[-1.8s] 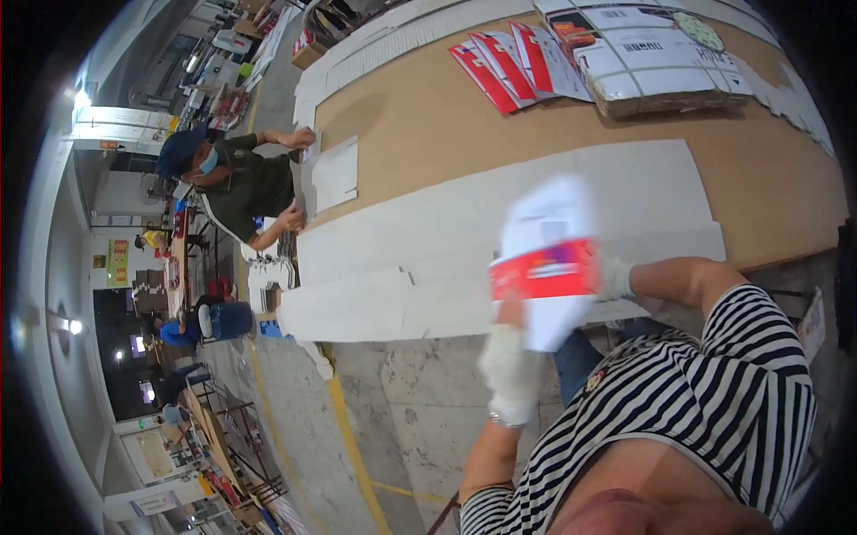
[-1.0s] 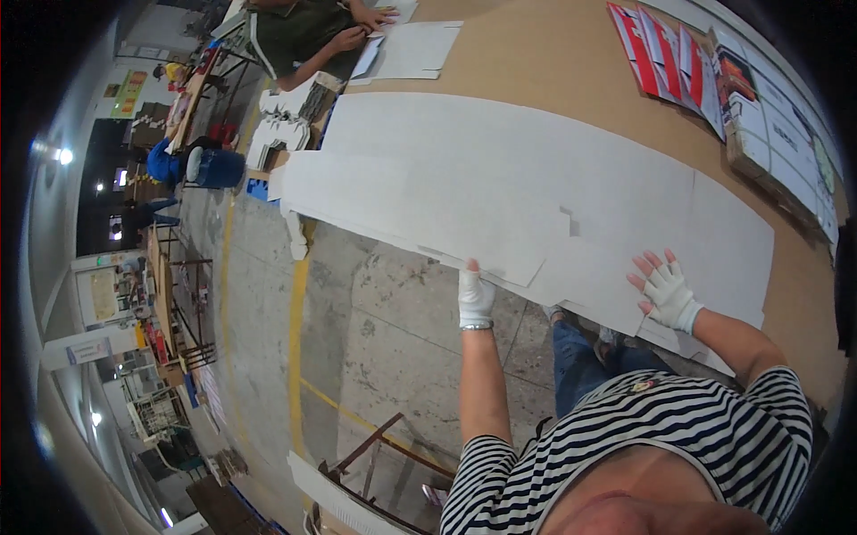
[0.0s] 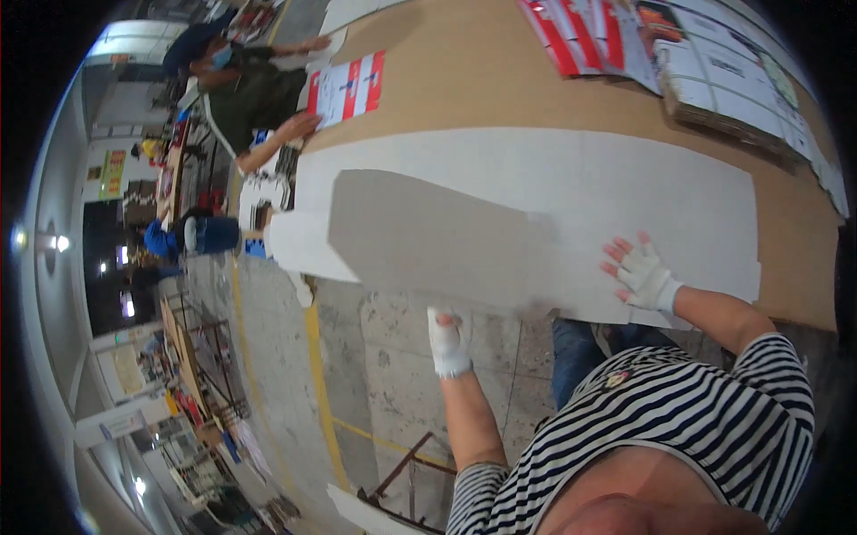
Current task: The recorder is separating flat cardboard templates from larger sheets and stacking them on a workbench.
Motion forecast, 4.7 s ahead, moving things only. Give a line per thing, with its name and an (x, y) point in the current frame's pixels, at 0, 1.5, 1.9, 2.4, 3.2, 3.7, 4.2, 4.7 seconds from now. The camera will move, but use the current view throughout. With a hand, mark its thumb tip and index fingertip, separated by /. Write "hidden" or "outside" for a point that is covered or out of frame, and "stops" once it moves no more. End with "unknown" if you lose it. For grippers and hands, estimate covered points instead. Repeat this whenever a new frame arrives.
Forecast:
stack of white cardboard templates with red printed faces: (489, 251) (513, 256) (646, 291) (521, 259) (524, 260) (533, 259) (535, 261) (528, 257)
left hand: (445, 316)/(436, 279) (442, 270)/(436, 259) (587, 326)/(595, 299) (442, 270)/(439, 264) (432, 276)/(436, 265) (426, 273)/(429, 263) (430, 268)/(439, 265) (446, 270)/(436, 268)
right hand: (622, 297)/(605, 264) (615, 298)/(601, 261) (620, 296)/(606, 259) (625, 298)/(610, 262) (633, 302)/(619, 266) (637, 302)/(624, 266) (642, 302)/(629, 266) (648, 302)/(635, 266)

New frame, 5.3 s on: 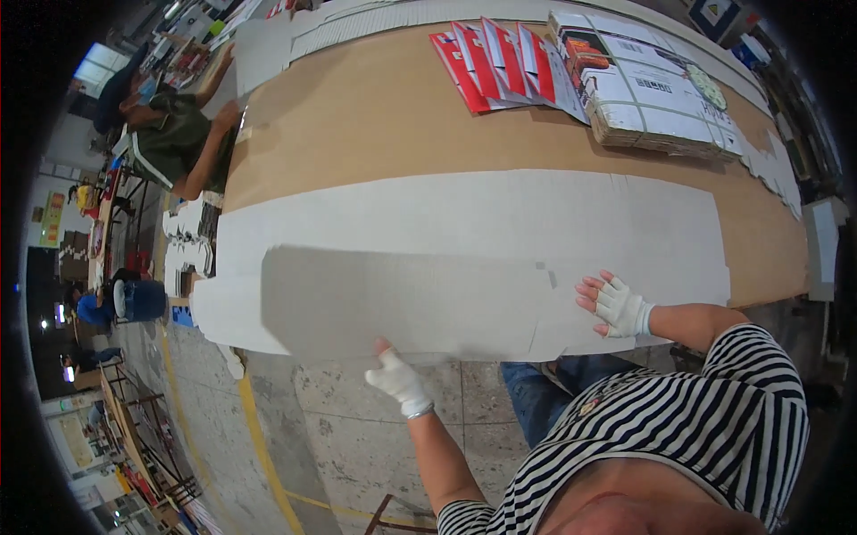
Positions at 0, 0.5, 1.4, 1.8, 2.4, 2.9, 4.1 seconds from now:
stack of white cardboard templates with red printed faces: (469, 308) (469, 308) (473, 302) (452, 291) (493, 310) (465, 301) (417, 302)
left hand: (378, 340)/(366, 332) (373, 340)/(371, 325) (379, 331)/(371, 327) (378, 322)/(369, 331) (390, 330)/(391, 324) (407, 326)/(408, 327) (362, 330)/(363, 326)
right hand: (598, 329)/(581, 298) (601, 329)/(582, 298) (599, 327)/(582, 296) (598, 326)/(582, 295) (582, 289)/(563, 263) (447, 260)/(453, 255) (401, 265)/(407, 257)

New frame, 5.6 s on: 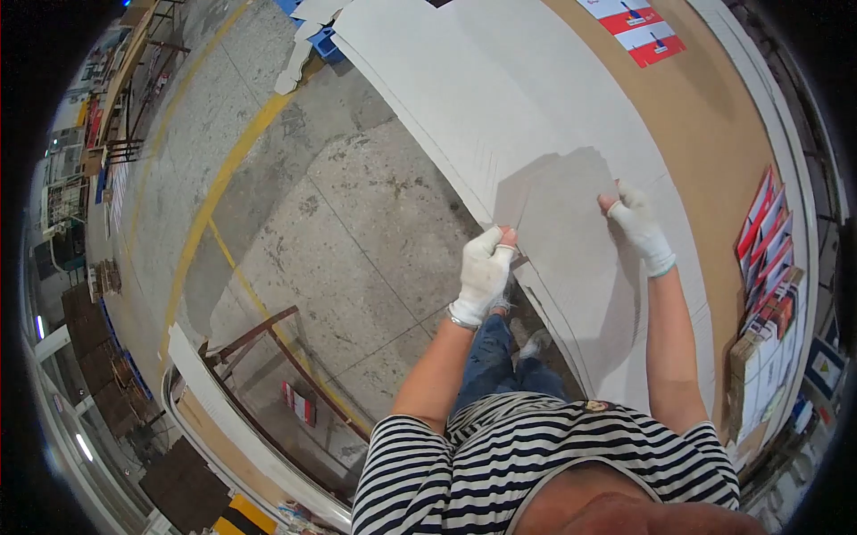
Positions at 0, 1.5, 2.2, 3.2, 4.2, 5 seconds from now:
stack of white cardboard templates with red printed faces: (569, 247) (580, 278) (577, 262) (584, 274) (584, 279) (587, 283)
left hand: (513, 240)/(515, 237) (502, 213)/(494, 208) (517, 220)/(493, 204) (523, 229)/(495, 209) (527, 235)/(502, 217) unknown
right hand: (604, 197)/(605, 195) (593, 205)/(599, 213) (598, 216)/(607, 215) (605, 222)/(617, 224) (605, 236)/(613, 233) (608, 235)/(611, 243)

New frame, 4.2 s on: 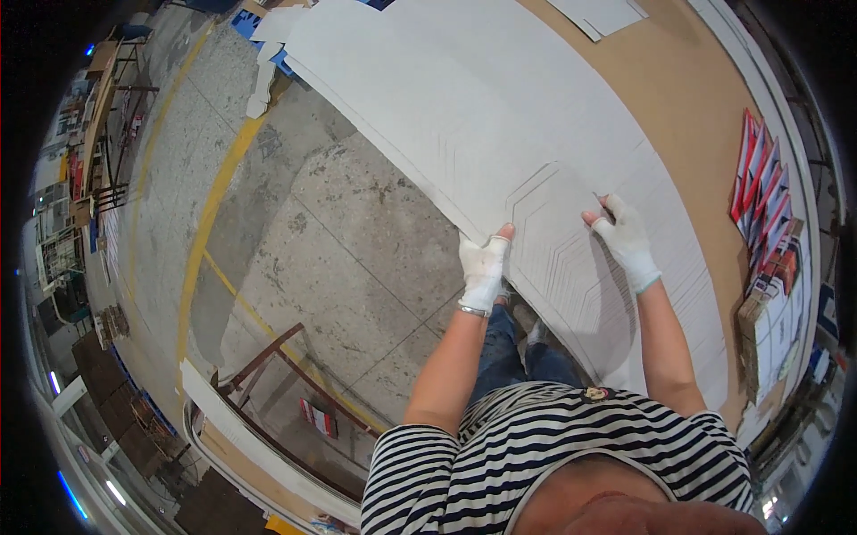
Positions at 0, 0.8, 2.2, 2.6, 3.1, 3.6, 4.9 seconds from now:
stack of white cardboard templates with red printed faces: (573, 261) (577, 265) (583, 278) (584, 285) stops
right hand: (589, 214)/(598, 209) (592, 212)/(597, 220) (602, 227)/(605, 223) (602, 237)/(606, 231) (603, 246)/(610, 234) (605, 237)/(608, 236) (603, 239)/(606, 238)

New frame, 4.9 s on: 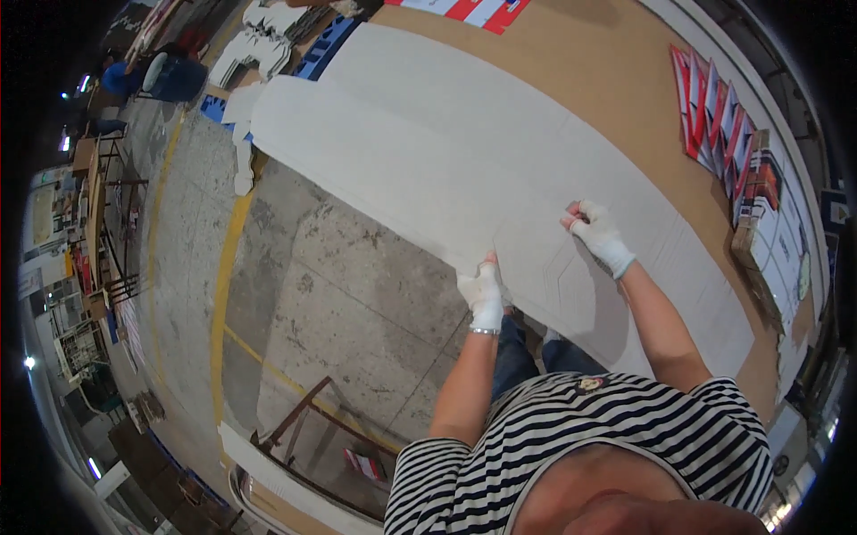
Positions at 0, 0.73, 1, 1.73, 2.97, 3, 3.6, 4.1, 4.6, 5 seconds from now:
stack of white cardboard templates with red printed faces: (557, 274) (551, 268) (560, 269) (571, 278) (575, 283) (576, 283) (577, 284) (578, 284) (576, 287) (582, 290)
left hand: (491, 256)/(475, 249) (489, 247)/(459, 250) (489, 248)/(460, 251) (494, 246)/(457, 256) (507, 254)/(459, 255) (507, 253)/(459, 255) (505, 254)/(456, 258) (511, 257)/(458, 255) (509, 259)/(470, 253) (515, 263)/(464, 260)
right hand: (565, 221)/(569, 220) (561, 219)/(562, 211) (568, 220)/(573, 216) (571, 222)/(579, 224) (578, 226)/(583, 219) (578, 227)/(584, 220) (580, 227)/(583, 224) (581, 226)/(584, 224) (582, 232)/(588, 231) (582, 232)/(584, 224)

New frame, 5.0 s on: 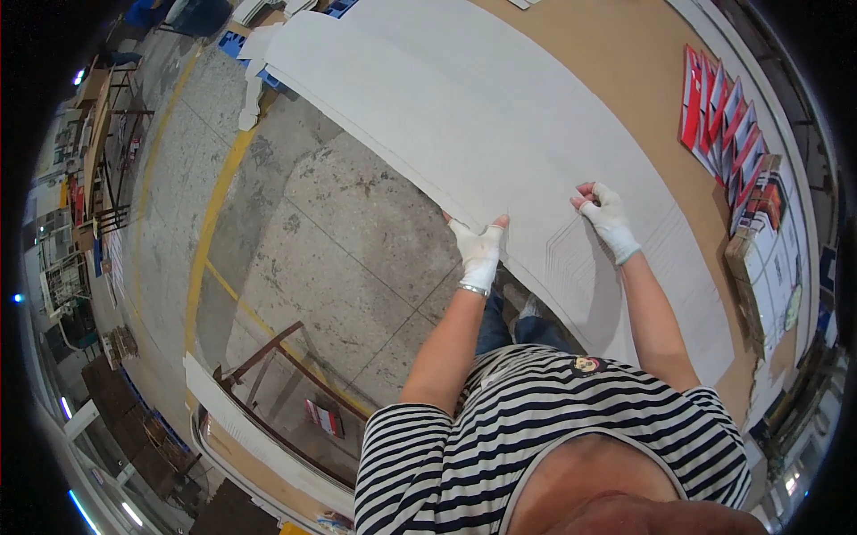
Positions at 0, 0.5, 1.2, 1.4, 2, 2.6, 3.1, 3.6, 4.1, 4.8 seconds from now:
stack of white cardboard templates with red printed faces: (568, 257) (563, 257) (573, 261) (590, 274) (598, 291) (606, 287) (622, 313) (611, 300) (618, 302) (603, 290)
left hand: (503, 216)/(452, 208) (498, 217)/(432, 211) (491, 250)/(524, 239) (505, 276)/(538, 259) (559, 295)/(558, 267) (592, 317)/(583, 299) (591, 329)/(592, 315) (580, 310)/(577, 297) (589, 310)/(584, 291) (568, 289)/(562, 265)
right hand: (576, 199)/(579, 194) (586, 205)/(588, 201) (613, 225)/(616, 207) (633, 290)/(654, 264) (636, 357)/(661, 332) (639, 358)/(659, 336) (639, 361)/(660, 339) stops

